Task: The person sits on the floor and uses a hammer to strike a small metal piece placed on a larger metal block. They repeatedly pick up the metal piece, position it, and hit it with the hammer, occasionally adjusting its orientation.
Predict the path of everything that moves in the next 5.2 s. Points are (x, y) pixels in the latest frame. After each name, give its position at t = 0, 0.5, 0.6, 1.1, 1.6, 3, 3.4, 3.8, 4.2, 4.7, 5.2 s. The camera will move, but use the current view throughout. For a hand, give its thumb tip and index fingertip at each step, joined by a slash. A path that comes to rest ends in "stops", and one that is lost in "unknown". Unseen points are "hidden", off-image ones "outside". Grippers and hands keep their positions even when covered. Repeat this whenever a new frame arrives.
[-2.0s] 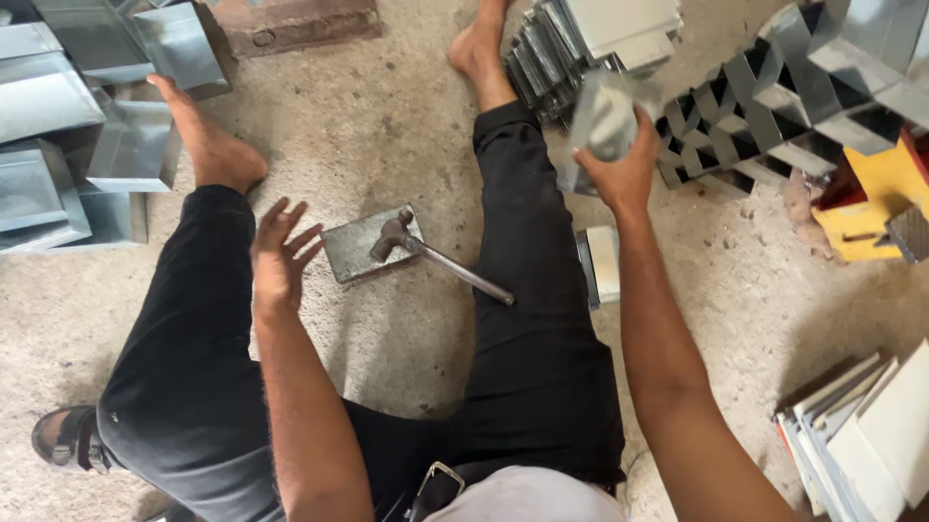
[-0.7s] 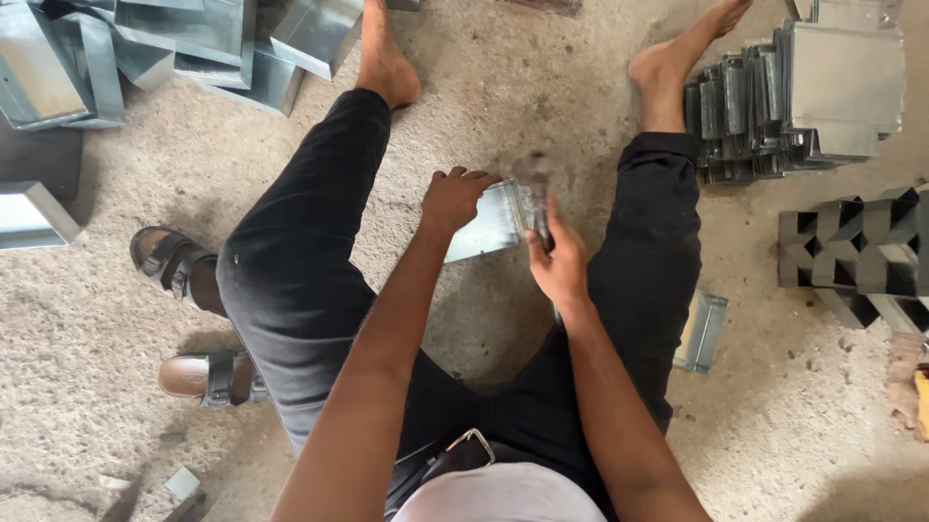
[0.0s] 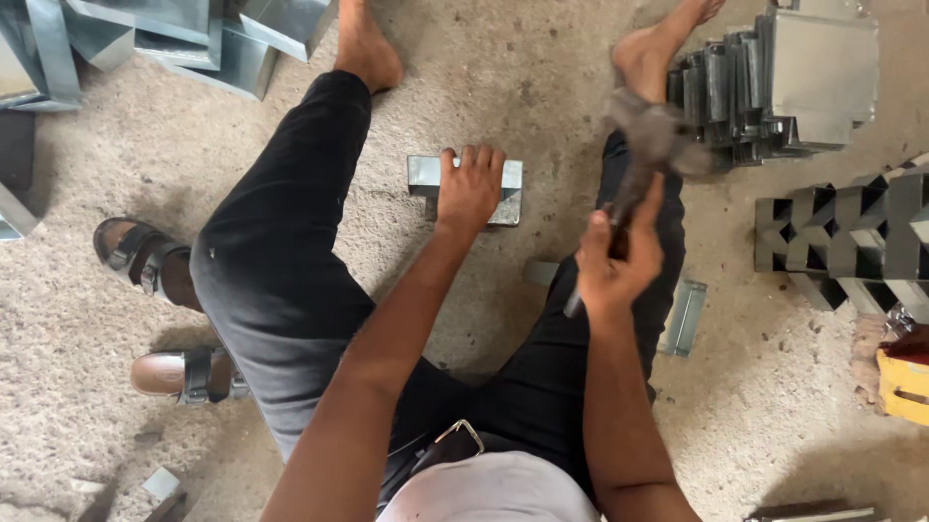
ball-peen hammer: (639, 174) (552, 194) (561, 208) (578, 186) (481, 188) (541, 229) (521, 217) (538, 225) (700, 322) (546, 225) (564, 216)
small sheet-metal tray: (464, 177) (465, 173) (464, 179) (511, 154) (516, 157) (447, 192) (441, 203) (450, 142) (510, 164) (514, 158) (492, 133)
left hand: (492, 168)/(494, 152) (492, 166)/(494, 154) (489, 163)/(493, 149) (480, 179)/(476, 156) (484, 179)/(482, 156) (476, 183)/(470, 163) (484, 220)/(485, 201) (472, 165)/(466, 159) (464, 171)/(476, 185) (469, 177)/(473, 175) (474, 142)/(468, 143)
right hand: (591, 214)/(637, 175) (542, 208)/(567, 168) (546, 214)/(568, 177) (547, 238)/(588, 182) (500, 215)/(507, 164) (528, 244)/(551, 211) (522, 241)/(538, 206) (528, 242)/(548, 207) (619, 333)/(691, 317) (534, 272)/(556, 232) (549, 240)/(573, 203)

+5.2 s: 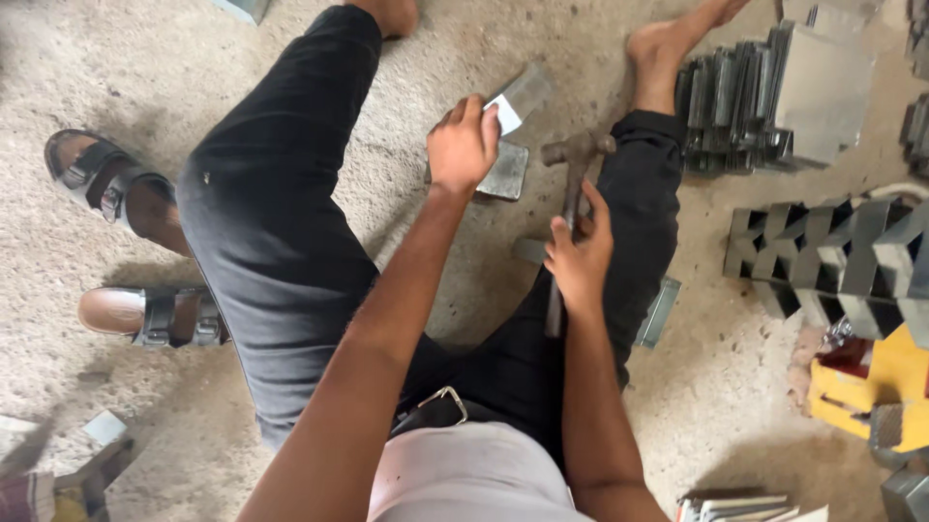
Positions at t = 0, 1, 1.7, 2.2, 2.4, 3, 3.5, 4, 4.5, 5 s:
ball-peen hammer: (572, 200) (547, 185) (558, 199) (564, 200) (559, 198) (517, 167) (508, 161) (487, 182) (498, 168) (566, 202)
small sheet-metal tray: (511, 104) (479, 154) (476, 155) (470, 118) (491, 94) (520, 107) (517, 109) (515, 102) (498, 104) (474, 161)
left hand: (492, 111)/(483, 111) (444, 137)/(448, 110) (430, 182)/(420, 153) (423, 131)/(405, 88) (450, 107)/(479, 37) (520, 119)/(540, 82) (513, 126)/(536, 85) (514, 127)/(536, 85) (454, 116)/(468, 54) (466, 128)/(484, 107)
right hand: (552, 222)/(580, 189) (539, 205)/(567, 170) (546, 216)/(569, 187) (547, 216)/(573, 186) (541, 218)/(575, 186) (517, 185)/(513, 190) (506, 181)/(503, 190) (489, 185)/(487, 192) (501, 186)/(495, 203) (550, 229)/(544, 216)

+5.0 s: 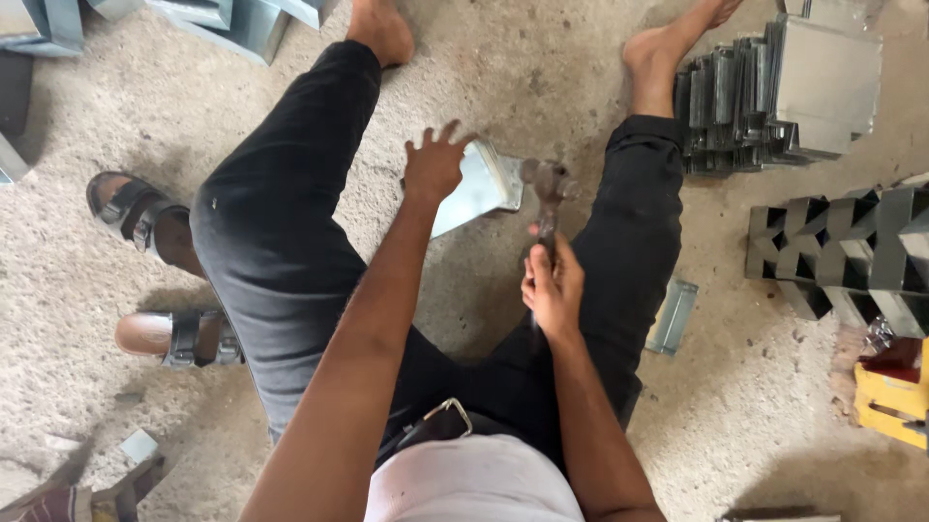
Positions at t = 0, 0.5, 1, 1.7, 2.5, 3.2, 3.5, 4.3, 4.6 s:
ball-peen hammer: (547, 220) (534, 199) (588, 187) (567, 197) (563, 198) (487, 171) (501, 176) (551, 221) (545, 223)
small sheet-metal tray: (467, 188) (472, 205) (465, 180) (458, 182) (514, 161) (508, 146) (498, 151) (479, 179) (467, 182)
left hand: (457, 159)/(473, 138) (461, 173)/(487, 157) (491, 173)/(496, 158) (484, 174)/(485, 168) (479, 177)/(477, 148) (475, 168)/(469, 139) (462, 165)/(460, 138) (488, 166)/(468, 132) (436, 166)/(439, 138)
right hand: (534, 247)/(529, 235) (528, 211)/(541, 198) (576, 220)/(593, 198) (559, 224)/(571, 204) (556, 238)/(580, 198) (491, 202)/(495, 168) (506, 204)/(511, 172) (541, 235)/(559, 210) (533, 235)/(553, 208)

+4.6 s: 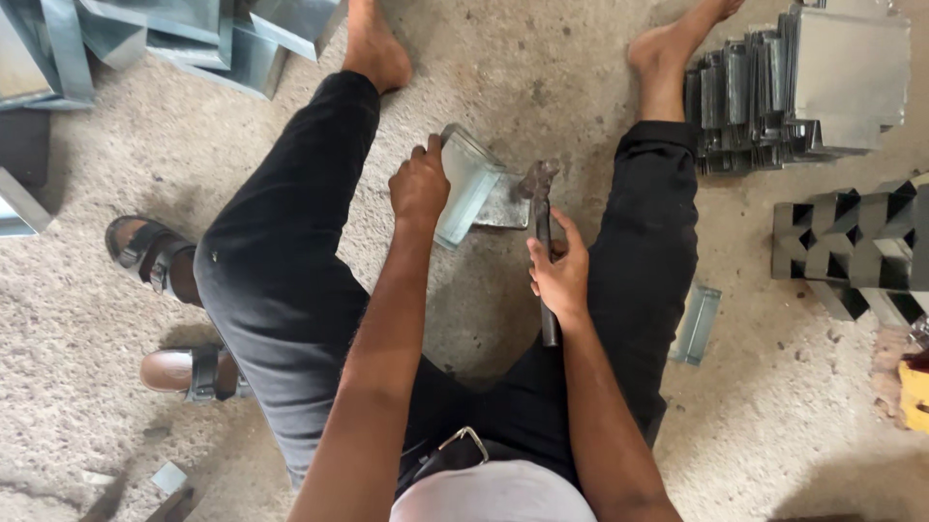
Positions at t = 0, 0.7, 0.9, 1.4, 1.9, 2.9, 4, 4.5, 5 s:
ball-peen hammer: (543, 225) (519, 200) (551, 186) (551, 212) (606, 192) (525, 236) (536, 230) (537, 234) (565, 222)
small sheet-metal tray: (464, 184) (466, 181) (467, 182) (465, 201) (502, 140) (506, 165) (476, 179) outside hidden
left hand: (432, 170)/(433, 141) (438, 166)/(445, 126) (435, 166)/(442, 128) (478, 175)/(466, 140) (460, 148)/(469, 156) (456, 166)/(471, 178) (444, 163)/(435, 141) (312, 81)/(211, 62) (331, 122)/(301, 90)
right hand: (531, 238)/(550, 208) (514, 236)/(529, 202) (533, 232)/(552, 199) (537, 229)/(556, 208) (572, 242)/(621, 206) (517, 283)/(528, 250) (525, 241)/(546, 221) (530, 265)/(539, 237) (726, 262)/(742, 254)

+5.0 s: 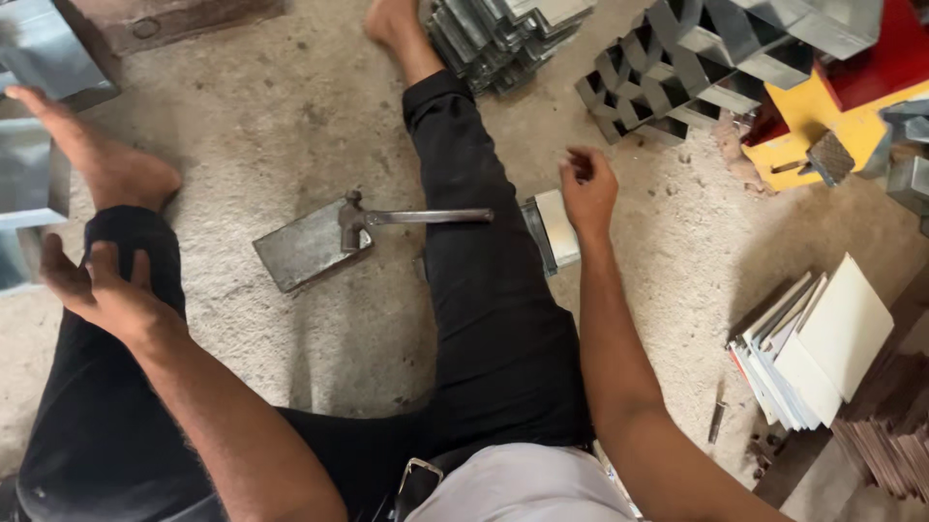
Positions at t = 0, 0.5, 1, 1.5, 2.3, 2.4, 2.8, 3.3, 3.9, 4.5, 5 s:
ball-peen hammer: (399, 219) (399, 219) (399, 219) (382, 209) (317, 218) (340, 220) (364, 205) (348, 198) (360, 206) (249, 243) (273, 237)
small sheet-metal tray: (555, 229) (562, 230) (483, 106) (285, 235) (303, 242) (309, 246) (268, 215) (272, 222) (260, 213) (315, 178) (321, 184)
left hand: (105, 259)/(52, 245) (170, 233)/(166, 221) (271, 209)/(270, 164) (246, 236)/(223, 210) (283, 223)/(299, 196) (281, 221)/(299, 194) (284, 202)/(282, 180) (291, 202)/(286, 190) (289, 206)/(271, 184) (310, 217)/(282, 197) (309, 219)/(287, 202)
right hand: (553, 172)/(563, 158) (519, 236)/(518, 235) (492, 163)/(489, 141) (396, 217)/(394, 199) (339, 236)/(328, 197) (348, 234)/(342, 200) (363, 212)/(370, 171) (352, 209)/(352, 165) (370, 230)/(369, 178) (293, 253)/(265, 200) (306, 258)/(285, 210)

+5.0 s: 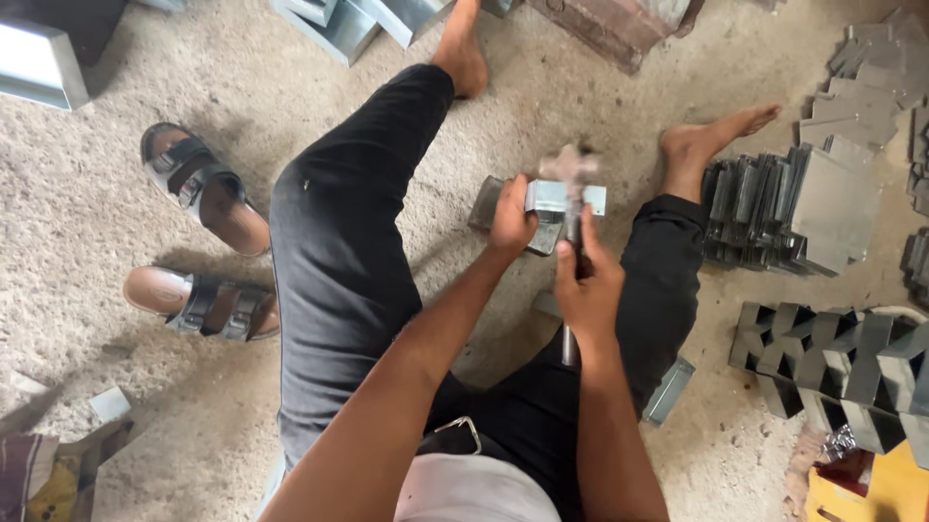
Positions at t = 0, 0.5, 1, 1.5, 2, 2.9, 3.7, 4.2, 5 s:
ball-peen hammer: (573, 218) (721, 226) (623, 223) (614, 236) (586, 205) (595, 230) (570, 264) (599, 223) (571, 241)
small sheet-metal tray: (566, 200) (517, 196) (509, 199) (516, 191) (551, 191) (529, 194) (511, 201) (517, 198) (502, 204)
left hand: (526, 211)/(531, 188) (543, 188)/(547, 173) (534, 193)/(539, 184) (538, 182)/(541, 174) (516, 203)/(522, 178) (500, 191)/(500, 162) (482, 192)/(488, 161) (484, 183)/(501, 149) (475, 194)/(483, 169)
right hand: (559, 245)/(584, 206) (676, 263)/(726, 232) (603, 245)/(628, 217) (598, 251)/(618, 226) (571, 248)/(600, 206) (586, 256)/(607, 225) (559, 274)/(575, 251) (583, 250)/(610, 225) (560, 255)/(576, 234)

